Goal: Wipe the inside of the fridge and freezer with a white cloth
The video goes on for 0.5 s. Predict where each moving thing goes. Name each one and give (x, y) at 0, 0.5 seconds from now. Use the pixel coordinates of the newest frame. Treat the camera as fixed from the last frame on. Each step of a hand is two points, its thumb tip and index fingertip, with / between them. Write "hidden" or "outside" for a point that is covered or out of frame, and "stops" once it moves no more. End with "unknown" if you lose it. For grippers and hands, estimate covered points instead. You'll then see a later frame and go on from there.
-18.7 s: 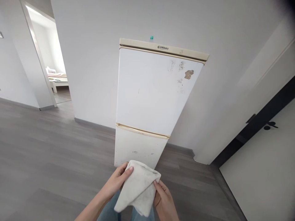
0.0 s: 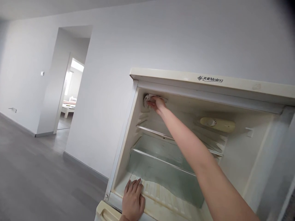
white cloth: (152, 100) (210, 114)
right hand: (152, 98)/(153, 96) (200, 112)/(202, 108)

